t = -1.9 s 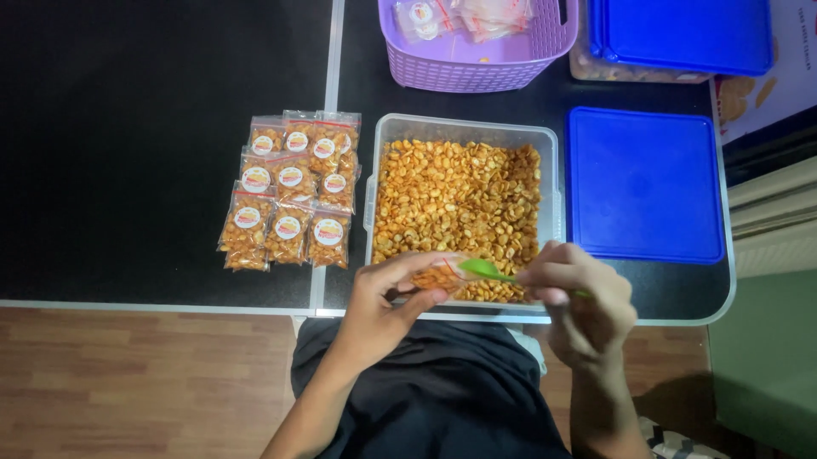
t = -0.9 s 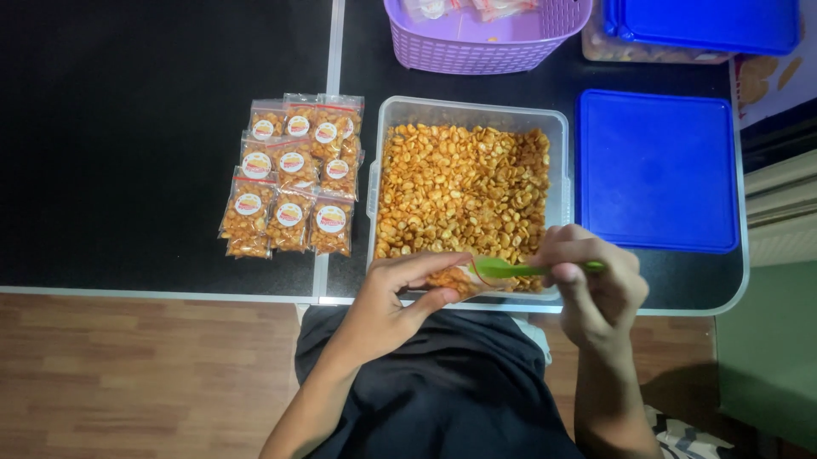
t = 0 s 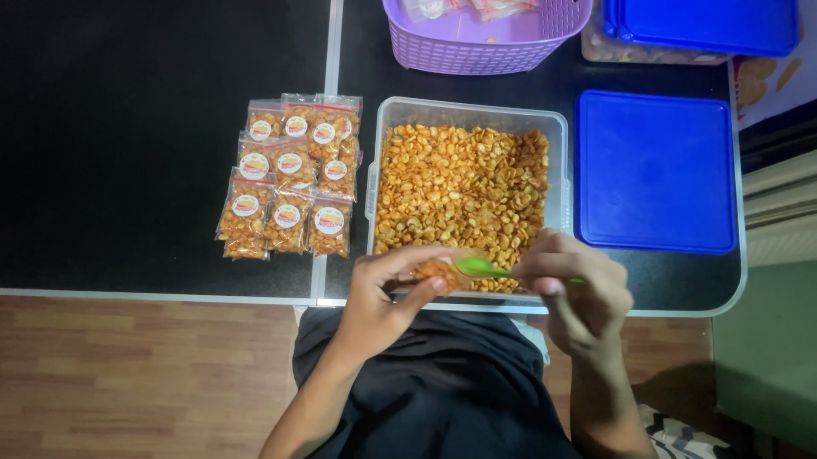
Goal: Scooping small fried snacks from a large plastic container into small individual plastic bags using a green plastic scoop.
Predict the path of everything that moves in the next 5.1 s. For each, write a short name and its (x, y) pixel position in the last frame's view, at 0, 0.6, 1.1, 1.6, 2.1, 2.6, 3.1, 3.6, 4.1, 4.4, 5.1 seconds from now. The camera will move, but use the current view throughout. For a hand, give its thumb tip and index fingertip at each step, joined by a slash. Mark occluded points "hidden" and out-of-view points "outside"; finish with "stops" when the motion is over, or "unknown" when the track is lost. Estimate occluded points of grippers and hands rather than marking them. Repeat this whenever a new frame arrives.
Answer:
green plastic scoop: (508, 273) (522, 278) (504, 276) (497, 278) (495, 277) (512, 288) (528, 292) (519, 306) (502, 321) (492, 332) (498, 323)
small zip bag of snacks: (437, 273) (444, 273) (447, 279) (449, 274) (448, 278) (440, 280) (451, 286) (455, 298) (451, 303) stops
left hand: (451, 281)/(451, 246) (460, 288)/(464, 240) (462, 293)/(476, 245) (463, 291)/(470, 243) (461, 293)/(471, 247) (462, 300)/(457, 253) (480, 310)/(474, 262) (488, 316)/(483, 274) (485, 324)/(486, 285) stops
right hand: (541, 284)/(508, 275) (539, 272)/(512, 271) (526, 270)/(498, 273) (516, 272)/(492, 277) (512, 271)/(489, 274) (541, 294)/(507, 284) (544, 297)/(519, 288) (532, 308)/(513, 310) (513, 341)/(503, 341) (502, 344)/(494, 346) (516, 322)/(491, 327)

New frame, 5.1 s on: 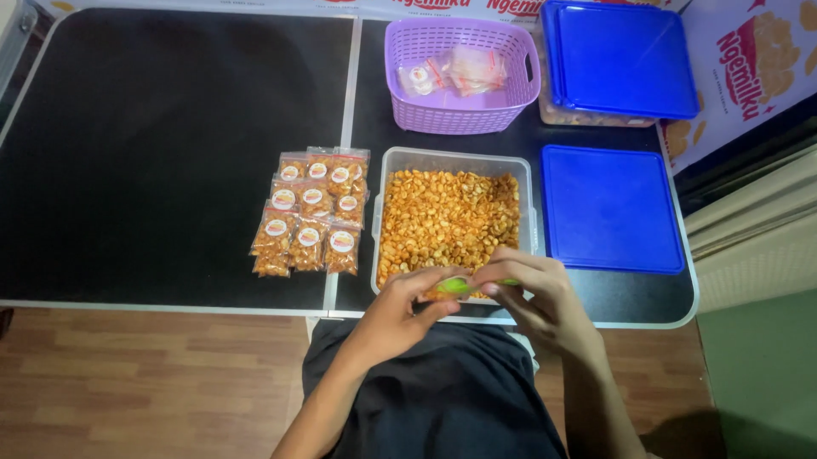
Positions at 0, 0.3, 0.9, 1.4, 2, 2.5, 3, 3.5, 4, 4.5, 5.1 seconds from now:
green plastic scoop: (470, 284) (525, 243) (488, 248) (463, 250) (488, 238) (495, 234) (452, 267) (505, 255) (485, 247) (469, 260) (482, 246)
small zip bag of snacks: (439, 291) (423, 274) (377, 258) (385, 264) (384, 263) (406, 269) (409, 275) (402, 257) (400, 251) (402, 258) (403, 258)
left hand: (462, 304)/(465, 273) (446, 280)/(451, 262) (411, 261)/(397, 231) (411, 261)/(401, 241) (409, 259)/(395, 245) (430, 276)/(423, 249) (442, 278)/(428, 251) (427, 268)/(416, 237) (412, 254)/(408, 229) (425, 275)/(404, 214) (425, 268)/(419, 223)
right hand: (482, 280)/(466, 289) (556, 234)/(530, 241) (437, 259)/(435, 261) (461, 243)/(450, 243) (504, 222)/(487, 224) (522, 216)/(502, 221) (476, 279)/(461, 285) (506, 244)/(508, 245) (481, 242)/(480, 242) (461, 251)/(462, 259) (491, 229)/(479, 237)

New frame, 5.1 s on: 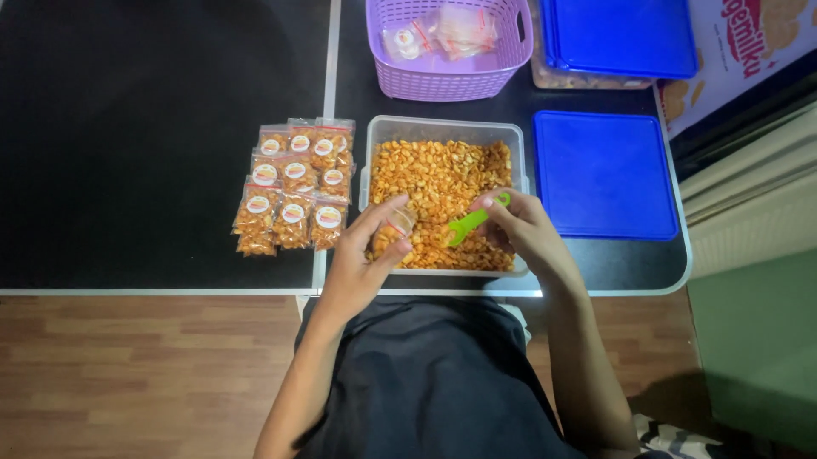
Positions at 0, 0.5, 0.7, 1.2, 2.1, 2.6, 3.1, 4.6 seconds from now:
green plastic scoop: (475, 218) (494, 204) (491, 210) (501, 202) (468, 230) (478, 218) (504, 197) (511, 220)
small zip bag of snacks: (392, 232) (402, 241) (405, 245) (398, 232) (392, 228) (393, 234) (409, 247) (398, 238)
left hand: (416, 242)/(408, 195) (429, 252)/(419, 214) (433, 257)/(423, 216) (423, 246)/(409, 205) (409, 233)/(400, 194) (420, 243)/(412, 212) (432, 258)/(421, 220) (400, 232)/(414, 214)
right hand: (484, 200)/(472, 209) (515, 180)/(498, 191) (515, 191)/(495, 197) (517, 197)/(496, 195) (465, 222)/(460, 230) (488, 202)/(470, 210) (527, 185)/(505, 190) (509, 213)/(510, 213)

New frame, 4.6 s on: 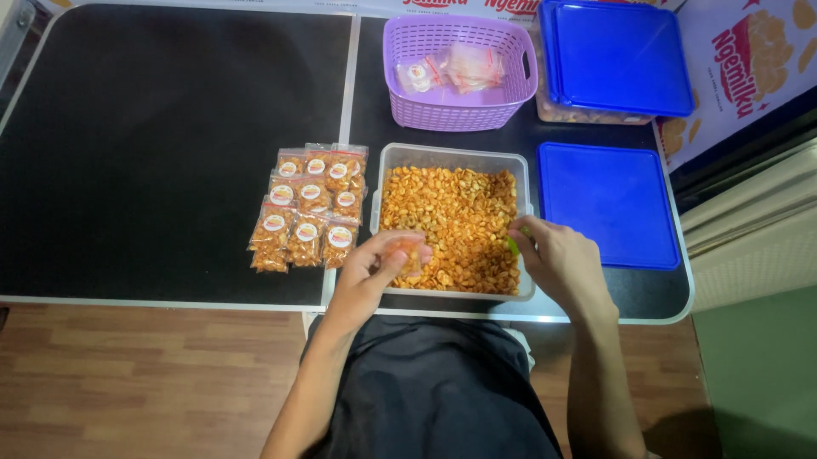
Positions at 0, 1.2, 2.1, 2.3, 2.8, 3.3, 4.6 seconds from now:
green plastic scoop: (514, 244) (493, 240) (470, 253) (455, 268) (462, 276) (466, 277) (489, 273)
small zip bag of snacks: (406, 256) (404, 252) (416, 263) (425, 274) (436, 291) (431, 287) (431, 276)
left hand: (409, 251)/(422, 235) (424, 264)/(416, 222) (442, 280)/(434, 233) (437, 278)/(446, 245) (432, 284)/(465, 269) (450, 298)/(463, 256) (449, 293)/(456, 248)
right hand: (512, 237)/(514, 237) (503, 220)/(487, 228) (484, 259)/(461, 261) (473, 269)/(452, 275) (485, 272)/(462, 281) (486, 270)/(462, 278) (503, 269)/(479, 276)

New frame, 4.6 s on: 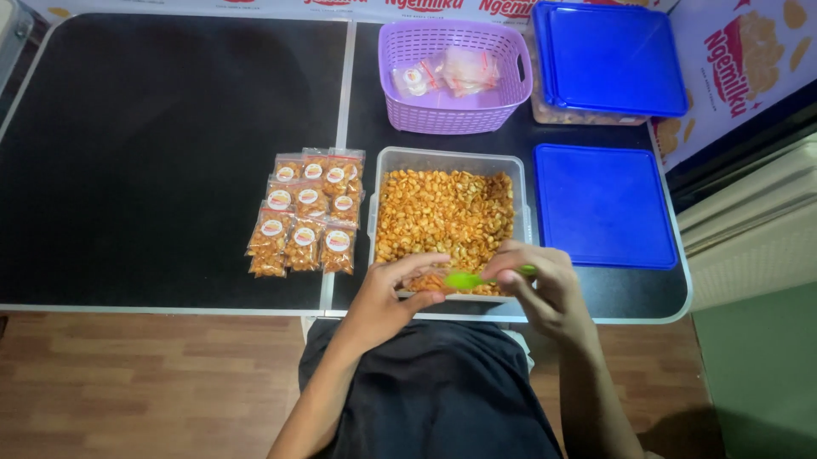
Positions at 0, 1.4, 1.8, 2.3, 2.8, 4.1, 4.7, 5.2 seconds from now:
green plastic scoop: (485, 277) (489, 253) (472, 257) (472, 245) (500, 230) (522, 278) stops
small zip bag of snacks: (428, 280) (416, 265) (418, 270) (421, 270) (412, 262) (431, 268) stops
left hand: (447, 297)/(453, 252) (422, 268)/(429, 253) (429, 269)/(430, 250) (431, 270)/(433, 252) (420, 265)/(422, 246) (437, 275)/(426, 244) (436, 275)/(423, 244) (431, 267)/(423, 249)
right hand: (499, 273)/(475, 280) (512, 251)/(487, 252) (485, 248)/(464, 252) (485, 228)/(467, 233) (515, 212)/(500, 218) (444, 309)/(444, 246) (429, 280)/(441, 281) (432, 270)/(434, 260)

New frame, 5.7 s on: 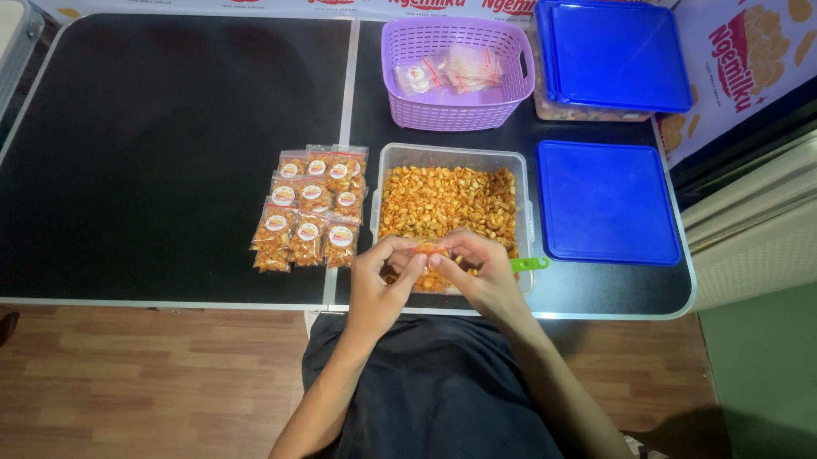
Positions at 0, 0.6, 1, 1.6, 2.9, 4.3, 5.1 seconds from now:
small zip bag of snacks: (430, 264) (430, 269) (429, 256) (434, 256) (430, 272) (428, 274) (432, 283)
left hand: (428, 256)/(423, 250) (420, 255)/(422, 258) (417, 243)/(423, 241) (416, 243)/(425, 241) (422, 261)/(425, 264) (420, 260)/(419, 264) (430, 267)/(432, 277)
right hand: (429, 259)/(428, 248) (426, 251)/(430, 261) (433, 248)/(434, 239) (453, 239)/(450, 238) (433, 259)/(433, 264) (436, 263)/(435, 267) (431, 267)/(435, 271)

